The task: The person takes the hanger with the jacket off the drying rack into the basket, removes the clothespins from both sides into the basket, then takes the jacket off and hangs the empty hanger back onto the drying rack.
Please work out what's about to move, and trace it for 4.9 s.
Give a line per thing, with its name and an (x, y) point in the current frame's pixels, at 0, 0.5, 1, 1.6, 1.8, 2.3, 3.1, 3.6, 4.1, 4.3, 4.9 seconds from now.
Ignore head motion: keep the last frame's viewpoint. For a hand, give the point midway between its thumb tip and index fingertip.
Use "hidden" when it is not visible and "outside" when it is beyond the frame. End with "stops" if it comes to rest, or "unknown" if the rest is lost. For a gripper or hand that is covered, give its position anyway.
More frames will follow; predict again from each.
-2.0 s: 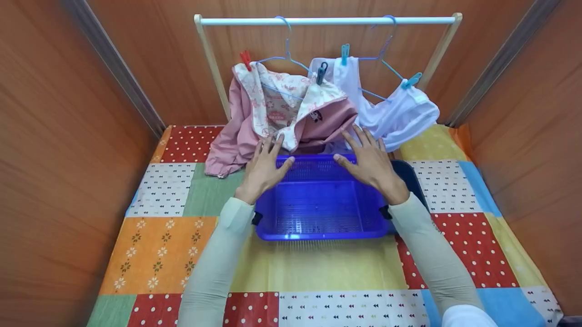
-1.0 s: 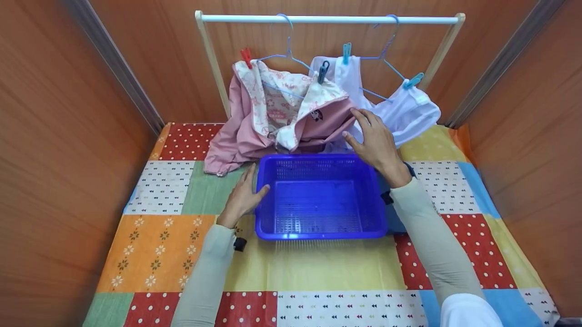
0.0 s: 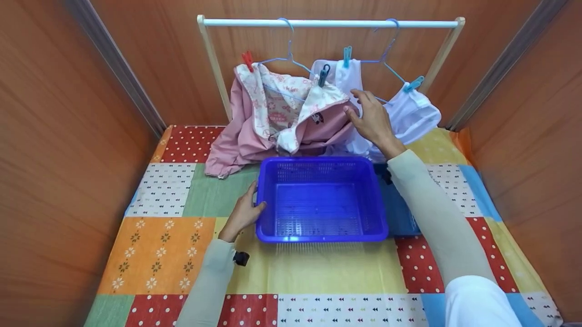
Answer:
pink jacket with floral lining: (278, 119) (278, 119) (278, 118) (278, 119) (279, 120) (278, 119) (277, 115) (278, 115) (283, 117) (285, 118) (290, 121)
blue wire hanger: (290, 74) (290, 74) (290, 73) (290, 74) (290, 74) (289, 73) (289, 67) (290, 66) (300, 70) (303, 72) (314, 78)
dark teal clothespin: (324, 75) (324, 75) (324, 75) (323, 78) (322, 78) (323, 76) (326, 70) (329, 69) (341, 74) (345, 76) (358, 81)
red clothespin: (248, 62) (248, 62) (248, 62) (247, 61) (247, 61) (247, 61) (242, 53) (241, 51) (248, 54) (252, 56) (256, 62)
right hand: (343, 100) (340, 93) (330, 93) (328, 97) (326, 97) (327, 95) (329, 88) (332, 88) (342, 94) (347, 95) (359, 100)

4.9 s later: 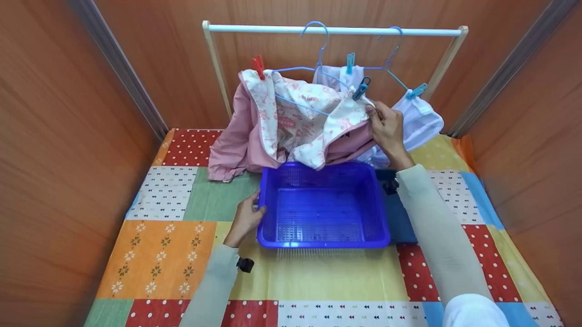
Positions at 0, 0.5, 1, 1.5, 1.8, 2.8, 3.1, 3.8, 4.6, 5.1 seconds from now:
pink jacket with floral lining: (293, 127) (297, 132) (302, 137) (303, 145) (304, 148) (304, 158) (302, 161) stops
blue wire hanger: (316, 84) (323, 95) (329, 108) (332, 123) (334, 131) (334, 157) (332, 162) (329, 171) stops
dark teal clothespin: (361, 88) (370, 100) (377, 113) (380, 128) (381, 134) (377, 157) (374, 161) (370, 170) stops
red clothespin: (259, 68) (263, 79) (269, 91) (269, 110) (269, 120) (272, 153) (272, 160) (273, 171) stops
left hand: (257, 197) (257, 197) (258, 197) (257, 198) (257, 198) (257, 199) (257, 200) (257, 201) (249, 183) (261, 176)
right hand: (361, 107) (370, 119) (377, 133) (380, 147) (380, 153) (377, 171) (375, 176) (370, 182) stops

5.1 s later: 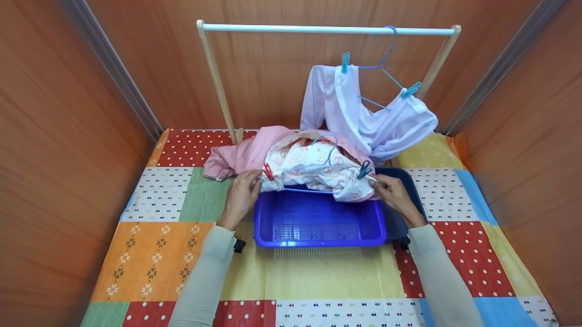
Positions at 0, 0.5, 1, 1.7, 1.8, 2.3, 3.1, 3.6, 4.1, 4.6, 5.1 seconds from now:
dark teal clothespin: (364, 170) (363, 171) (363, 172) (363, 171) (363, 172) (361, 173) (362, 175) (365, 167) (378, 163) (396, 167) (405, 175)
right hand: (365, 181) (364, 181) (368, 177) (362, 167) (362, 168) (359, 170) (361, 171) (363, 166) (372, 163) (390, 165) (398, 172)

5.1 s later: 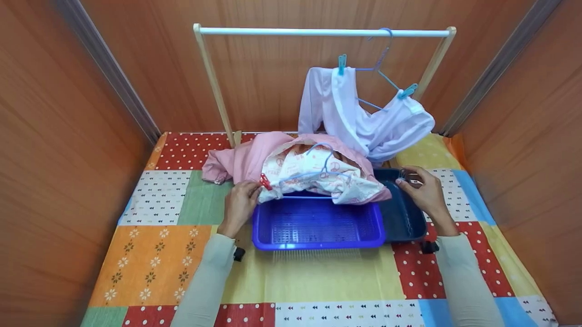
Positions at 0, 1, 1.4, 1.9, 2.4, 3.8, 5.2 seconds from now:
dark teal clothespin: (403, 176) (400, 195) (396, 203) hidden hidden hidden hidden
right hand: (396, 173) (394, 194) (392, 201) (393, 198) (397, 184) (341, 171) (271, 176)

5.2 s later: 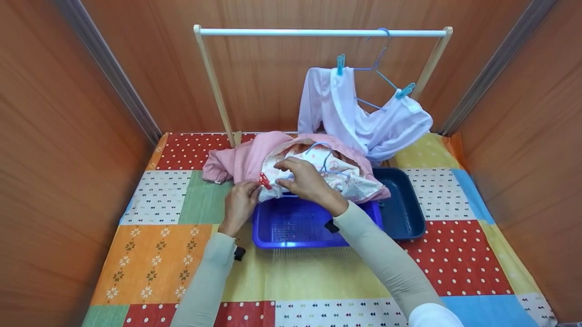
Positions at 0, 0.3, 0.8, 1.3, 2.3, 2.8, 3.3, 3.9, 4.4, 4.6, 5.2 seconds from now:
red clothespin: (265, 182) (265, 182) (263, 179) (264, 180) (264, 179) (264, 178) (264, 171) (275, 167) (289, 163) (295, 161) (323, 154)
right hand: (271, 175) (263, 175) (257, 181) (259, 181) (260, 180) (258, 178) (256, 174) (266, 168) (280, 162) (287, 160) (316, 154)

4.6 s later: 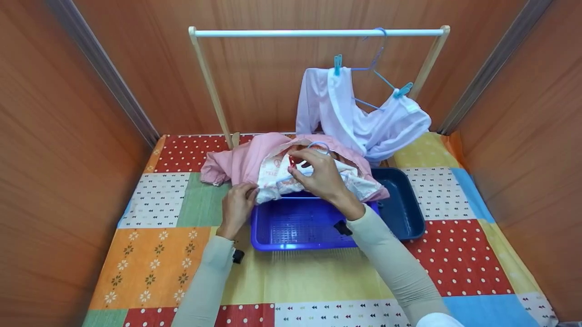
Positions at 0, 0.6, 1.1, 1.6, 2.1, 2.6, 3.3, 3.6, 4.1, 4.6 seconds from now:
red clothespin: (293, 163) (321, 155) (345, 153) (368, 157) (384, 163) (393, 169) (396, 186) (396, 192) (386, 203) (386, 203)
right hand: (285, 161) (313, 155) (339, 154) (362, 158) (377, 163) (386, 169) (390, 186) (390, 193) (392, 194) (392, 182)

